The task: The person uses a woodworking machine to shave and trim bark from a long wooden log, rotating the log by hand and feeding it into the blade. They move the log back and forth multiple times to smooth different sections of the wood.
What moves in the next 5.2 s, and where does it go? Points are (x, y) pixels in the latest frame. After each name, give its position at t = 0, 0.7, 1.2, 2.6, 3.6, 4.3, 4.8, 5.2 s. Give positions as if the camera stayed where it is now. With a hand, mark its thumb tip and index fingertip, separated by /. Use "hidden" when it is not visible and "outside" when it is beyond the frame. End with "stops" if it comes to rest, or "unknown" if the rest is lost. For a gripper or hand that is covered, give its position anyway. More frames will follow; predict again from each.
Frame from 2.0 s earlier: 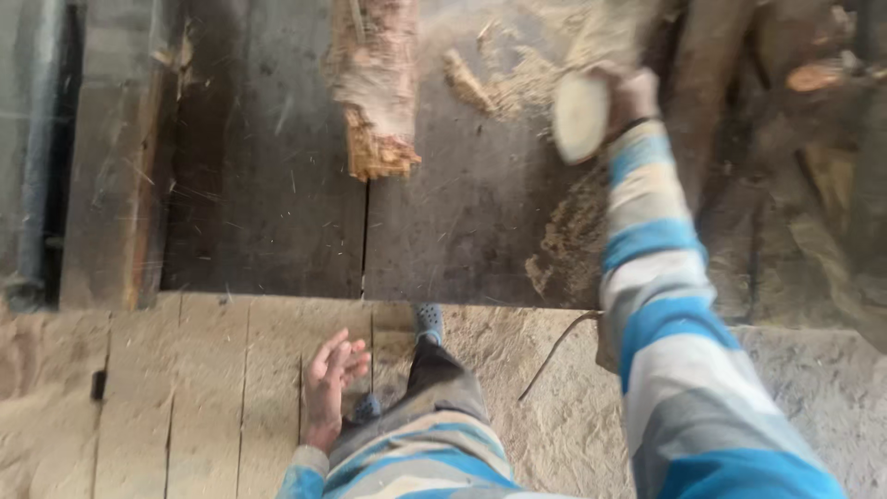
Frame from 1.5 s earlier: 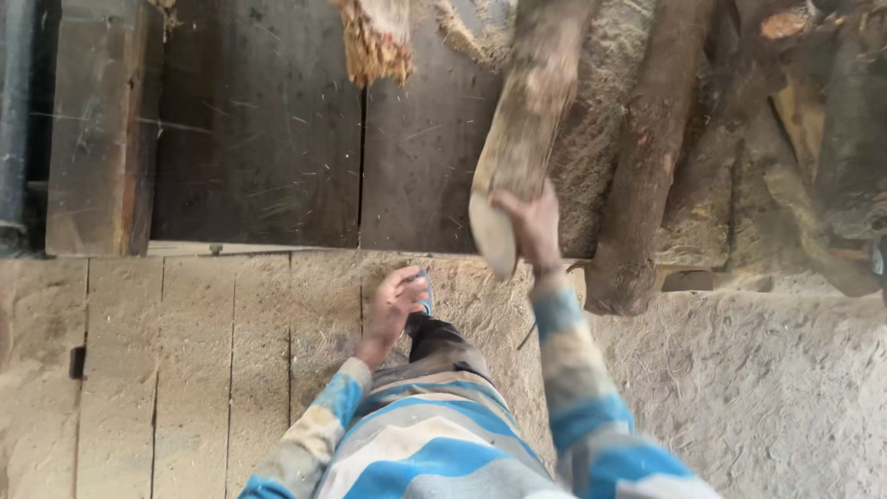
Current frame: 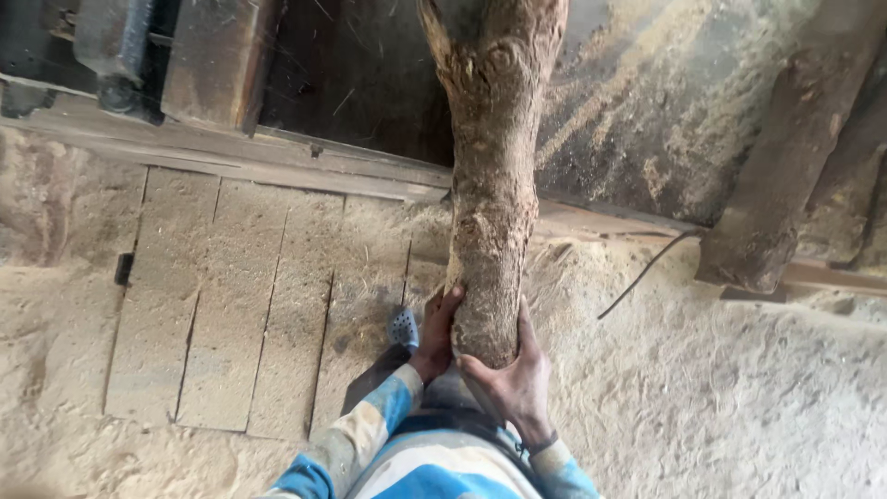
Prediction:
forked log with a smooth slanted end: (496, 159) (509, 134) (526, 109) (549, 52) outside hidden hidden hidden
bark-covered log with a frayed orange end: outside outside outside outside (698, 67) (659, 147) (594, 179) (523, 238)
split log slab with a pale sawn face: hidden hidden (856, 8) (856, 8) (856, 8) (856, 8) (704, 200) (747, 169)
left hand: (454, 293)/(471, 286) (469, 234)/(462, 220) (485, 194)/(478, 173) (529, 180)/(495, 99) (533, 81)/(508, 54) (595, 245)/(581, 243) (597, 278)/(584, 265) (470, 399)/(464, 377)
right hand: (465, 361)/(525, 297) (471, 302)/(536, 241) (488, 259)/(550, 199) (531, 155)/(583, 85) outside (634, 222)/(725, 158) (660, 308)/(643, 300) (548, 379)/(579, 347)

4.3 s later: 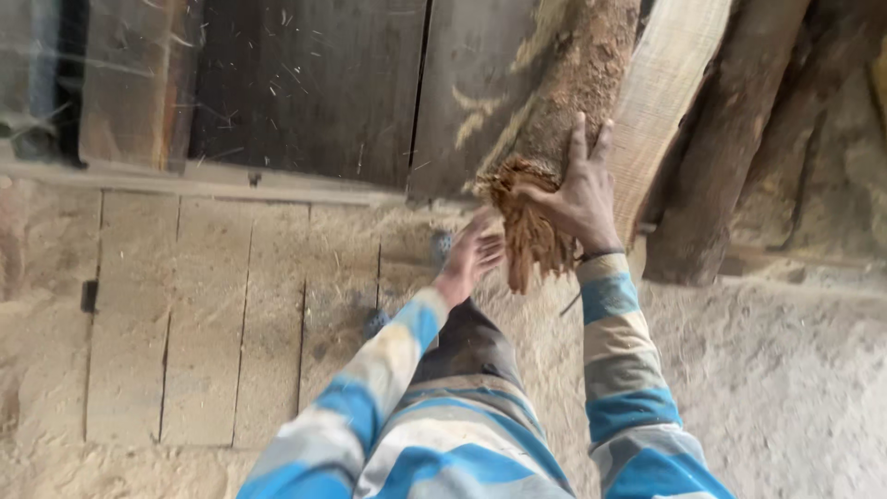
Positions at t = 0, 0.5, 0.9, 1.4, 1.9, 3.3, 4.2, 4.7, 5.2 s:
bark-covered log with a frayed orange end: (568, 118) (507, 185) (436, 237) (403, 204) (411, 115) hidden hidden hidden hidden
split log slab with a pale sawn face: (665, 97) (600, 161) (643, 132) (643, 132) (643, 132) (643, 132) (526, 213) (426, 266) (418, 199)
left hand: (488, 211)/(489, 214) (484, 242)/(482, 233) (383, 378)/(383, 358) (394, 326)/(396, 316) (405, 201)/(389, 209) (490, 192)/(465, 145) (513, 360)/(528, 368) (366, 399)/(377, 381) (404, 413)/(365, 324)
right hand: (523, 185)/(600, 116) (567, 272)/(556, 266) (454, 349)/(488, 316) (410, 302)/(441, 263) (455, 170)/(456, 151) outside (501, 320)/(538, 288) (415, 441)/(458, 361) (410, 331)/(458, 275)

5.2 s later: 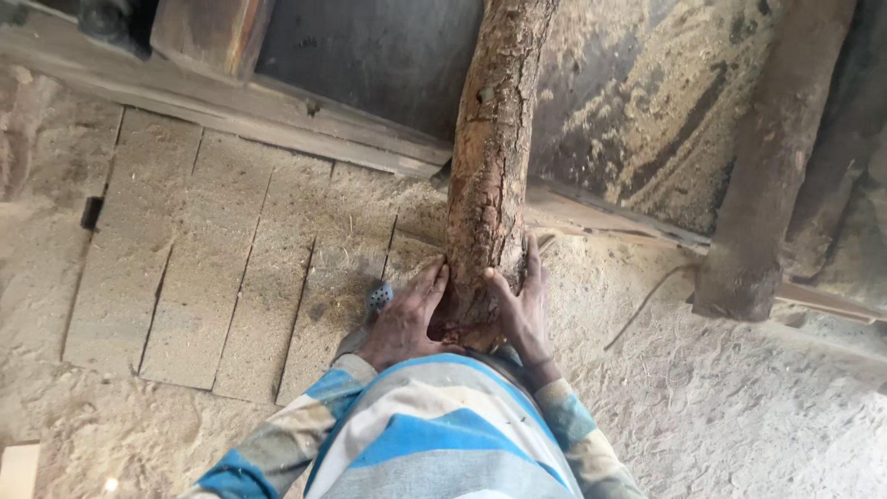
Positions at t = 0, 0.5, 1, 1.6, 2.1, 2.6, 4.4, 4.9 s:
split log slab with a pale sawn face: (492, 166) (533, 78) outside outside outside (515, 108) outside hidden
long brown log with a thin twig: (769, 159) (769, 159) (769, 159) (769, 159) (769, 159) (769, 159) (769, 159) (765, 198)
left hand: (466, 357)/(441, 265) (500, 252)/(480, 167) (532, 49)/outside (517, 85)/(500, 29) (518, 88)/(492, 26) (483, 308)/(444, 223) (584, 142)/(546, 93) (690, 305)/(652, 281)
right hand: (489, 278)/(535, 237) (539, 159)/(571, 132) outside outside outside (480, 233)/(534, 199) outside (758, 283)/(797, 272)

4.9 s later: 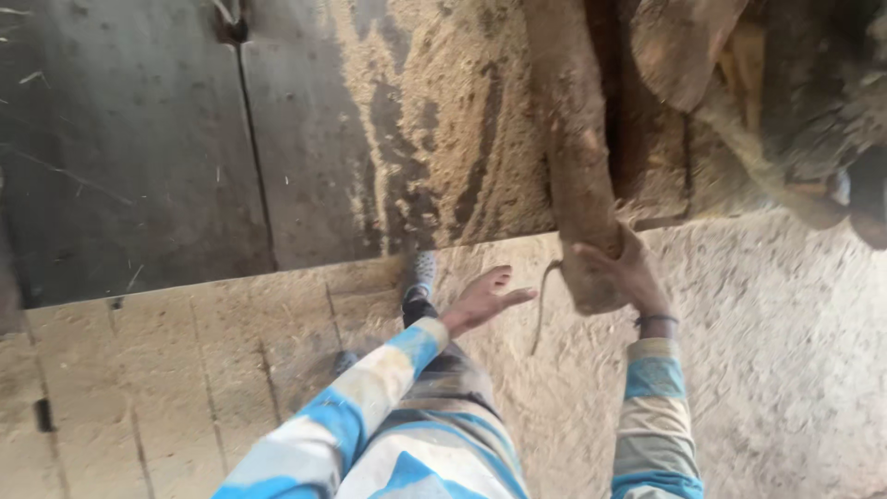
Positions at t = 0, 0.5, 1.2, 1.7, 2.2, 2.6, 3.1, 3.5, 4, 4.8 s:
long brown log with a thin twig: (575, 146) (510, 138) (431, 140) (416, 174) (406, 220) (382, 198) (392, 124) (383, 125) (400, 90) (367, 214)
left hand: (531, 290)/(509, 265) (509, 240)/(520, 243) (423, 306)/(366, 256) (423, 353)/(410, 326) (382, 452)/(377, 392) (391, 415)/(369, 370) (396, 323)/(383, 295) (371, 304)/(366, 268) (328, 231)/(361, 217) (345, 416)/(343, 377)
right hand: (575, 250)/(619, 213) (511, 265)/(522, 246) (431, 335)/(399, 328) (469, 318)/(437, 301) (378, 356)/(368, 349) (362, 330)/(356, 323) (355, 238)/(350, 230) (342, 216)/(340, 207) (291, 123)/(320, 103) (326, 328)/(325, 309)

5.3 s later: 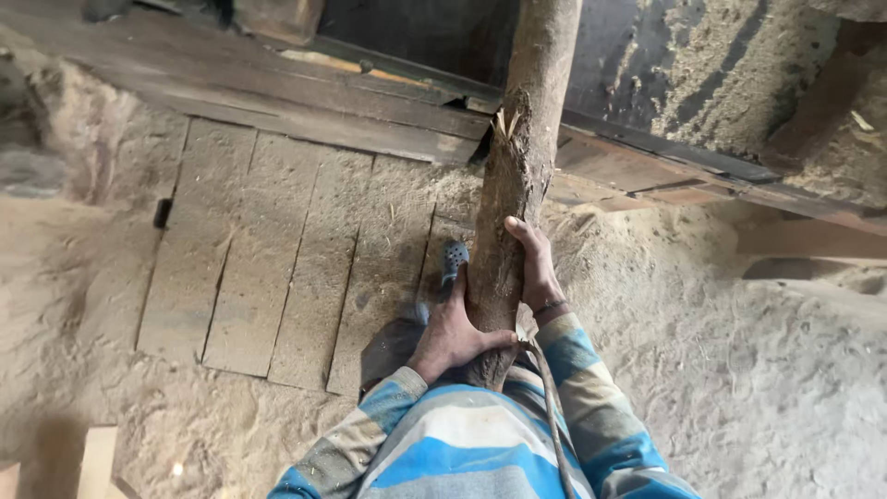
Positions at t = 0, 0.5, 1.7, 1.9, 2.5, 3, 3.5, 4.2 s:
long brown log with a thin twig: (520, 159) (524, 123) (526, 78) (540, 55) outside outside outside outside
left hand: (514, 338)/(455, 261) (511, 291)/(462, 222) (511, 240)/(472, 180) (523, 205)/(483, 147) (530, 127)/(509, 87) (535, 6)/outside outside (517, 72)/(512, 74)
right hand: (512, 220)/(495, 221) (514, 188)/(499, 195) (509, 181)/(495, 195) (513, 193)/(513, 216) (580, 88)/(581, 103) outside/(577, 10) outside outside

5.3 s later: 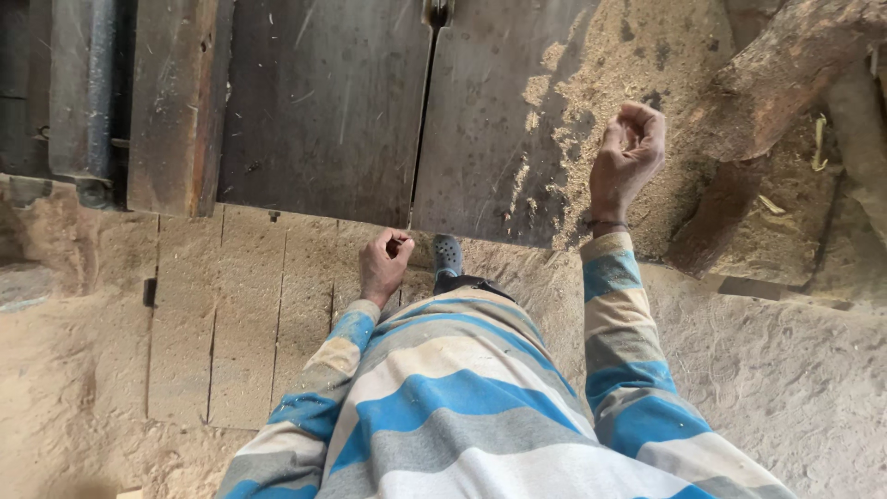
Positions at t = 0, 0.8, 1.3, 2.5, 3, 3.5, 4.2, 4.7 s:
long brown log with a thin twig: hidden (503, 111) (515, 145) (465, 215) (467, 92) (475, 31) (439, 161) (457, 120)
left hand: (410, 239)/(407, 238) (468, 265)/(431, 208) (438, 341)/(405, 289) (477, 396)/(452, 325) (475, 272)/(447, 171) (476, 119)/(432, 57) (418, 336)/(388, 285) (425, 234)/(407, 184)
right hand: (617, 122)/(620, 114) (519, 200)/(527, 171) (491, 177)/(547, 138) (470, 350)/(503, 307) (467, 182)/(501, 144) (465, 25)/outside (412, 264)/(461, 222) (497, 290)/(501, 268)

